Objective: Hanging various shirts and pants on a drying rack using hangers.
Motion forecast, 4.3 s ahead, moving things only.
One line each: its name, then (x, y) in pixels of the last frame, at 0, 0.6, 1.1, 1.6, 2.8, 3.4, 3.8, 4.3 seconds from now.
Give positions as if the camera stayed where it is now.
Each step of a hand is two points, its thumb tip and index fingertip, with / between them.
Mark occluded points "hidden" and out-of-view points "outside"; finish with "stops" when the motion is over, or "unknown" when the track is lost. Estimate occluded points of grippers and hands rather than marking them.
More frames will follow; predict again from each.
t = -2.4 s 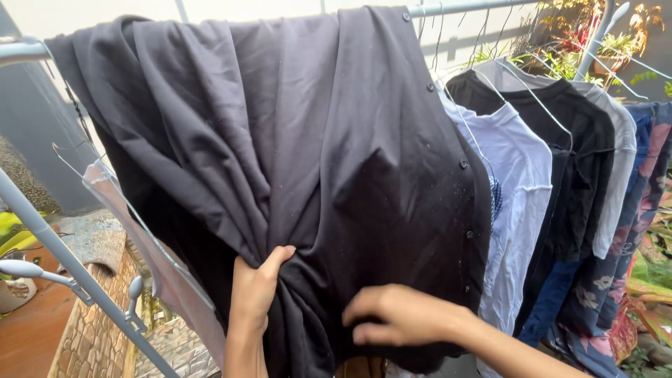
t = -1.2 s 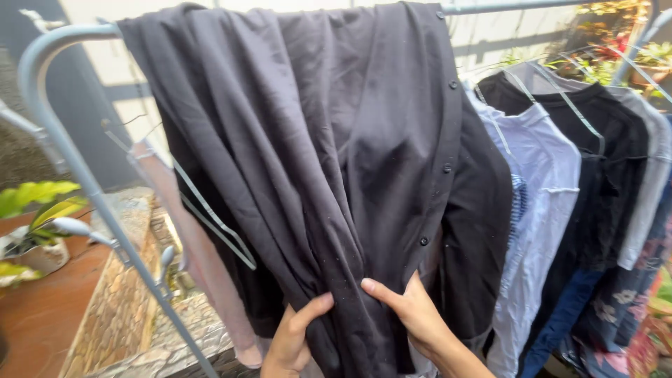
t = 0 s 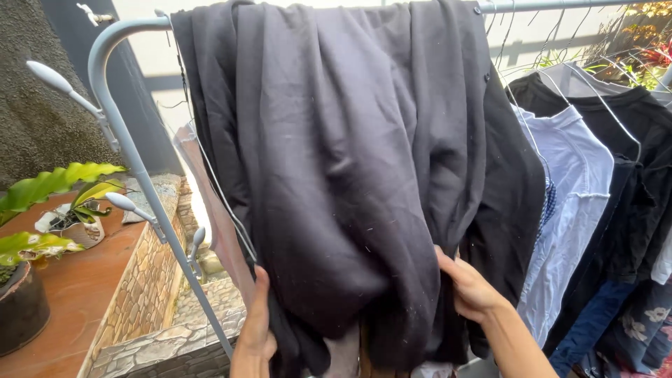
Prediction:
left hand: (268, 273)/(292, 271) (337, 258)/(327, 236) (326, 278)/(316, 246) (308, 274)/(312, 250) (303, 268)/(301, 250) (304, 285)/(311, 262) (282, 286)/(299, 250) (302, 264)/(297, 247)
right hand: (433, 268)/(413, 258) (362, 269)/(359, 239) (396, 281)/(381, 245) (416, 261)/(398, 239) (405, 259)/(395, 225) (390, 237)/(397, 225) (396, 234)/(401, 208) (408, 255)/(397, 220)

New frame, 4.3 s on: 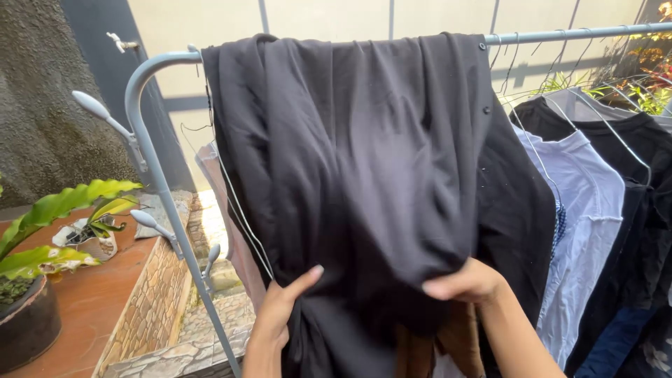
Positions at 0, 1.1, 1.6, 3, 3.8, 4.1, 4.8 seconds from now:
black button-up shirt: (352, 194) (359, 197) (374, 197) (375, 141) (367, 127) (363, 127) (362, 109)
left hand: (315, 279)/(309, 263) (317, 291)/(313, 276) (303, 275)/(266, 254) (294, 66)/(279, 75) outside (291, 13)/outside outside
right hand: (419, 272)/(407, 238) (441, 274)/(428, 239) (480, 230)/(483, 210) (420, 65)/(424, 82) (430, 50)/(439, 67) (435, 51)/(445, 61) outside

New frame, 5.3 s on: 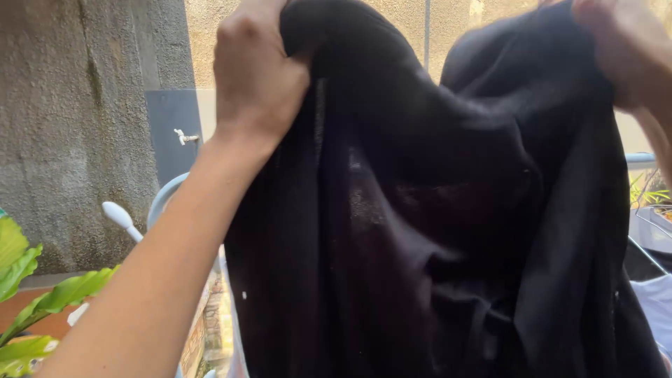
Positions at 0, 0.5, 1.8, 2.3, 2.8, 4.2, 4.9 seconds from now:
black button-up shirt: (430, 210) (472, 318) outside outside outside outside outside
wire clothes hanger: hidden hidden (322, 231) outside outside outside outside
left hand: (304, 45)/(295, 20) (396, 237)/(380, 203) (107, 355)/(113, 302) (121, 327)/(119, 293) (187, 304)/(179, 288) (121, 317)/(88, 303) (95, 279)/(43, 285)
right hand: (579, 75)/(548, 45) (509, 139)/(494, 121) (316, 171)/(310, 183) (322, 354)/(306, 338) outside (296, 376)/(304, 345) (298, 325)/(306, 285)

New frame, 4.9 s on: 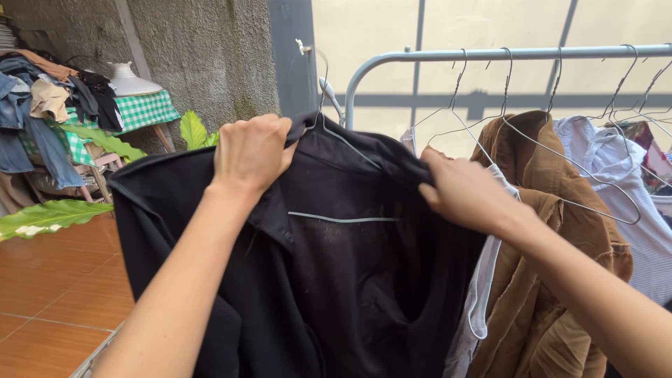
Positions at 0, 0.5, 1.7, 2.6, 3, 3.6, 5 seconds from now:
black button-up shirt: (304, 262) (355, 246) (463, 192) (413, 217) (425, 234) (412, 227) hidden
wire clothes hanger: (331, 173) (354, 117) (431, 42) (407, 93) (407, 101) (407, 101) hidden
left hand: (305, 141)/(280, 143) (341, 123)/(325, 115) (427, 77)/(392, 71) (381, 205)/(363, 216) (409, 224)/(396, 218) (358, 207)/(346, 192) outside
right hand: (423, 189)/(427, 166) (421, 189)/(429, 129) (496, 72)/(477, 44) (450, 183)/(443, 130) (472, 223)/(475, 211) (478, 222)/(478, 213) unknown

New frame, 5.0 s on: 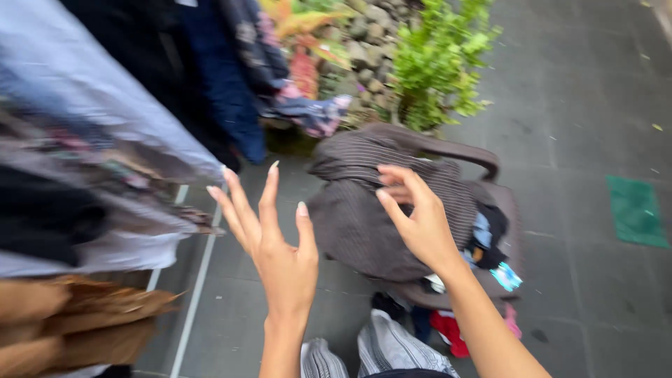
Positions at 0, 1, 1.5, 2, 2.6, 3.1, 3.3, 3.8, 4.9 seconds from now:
dark pinstriped pants: (378, 205) (378, 205) (378, 205) (378, 205) (378, 205) (390, 234) (383, 214) (330, 226) outside
left hand: (304, 208)/(278, 168) (440, 193)/(426, 158) (441, 198)/(427, 161) (417, 205)/(395, 168) (377, 218)/(350, 185) (339, 233)/(308, 242) (315, 208)/(327, 222) (236, 285)/(270, 245) unknown
right hand: (381, 195)/(382, 170) (504, 206)/(510, 186) (494, 206)/(499, 186) (447, 223)/(457, 193) (369, 227)/(383, 170) (401, 197)/(396, 189) (427, 182)/(417, 157) (500, 212)/(419, 153) outside

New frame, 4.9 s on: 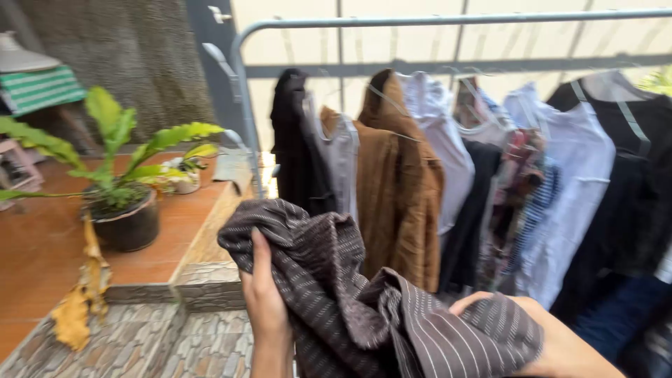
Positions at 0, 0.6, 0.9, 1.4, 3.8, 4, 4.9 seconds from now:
dark pinstriped pants: (373, 310) (115, 213) (128, 164) (187, 134) hidden hidden hidden
left hand: (255, 232)/(271, 215) (139, 176)/(140, 165) (127, 114)/(118, 113) (137, 82)/(121, 85) (632, 198)/(607, 200) unknown
right hand: (489, 356)/(466, 302) (270, 264)/(265, 218) (234, 199)/(231, 181) (231, 95)/(230, 80) unknown

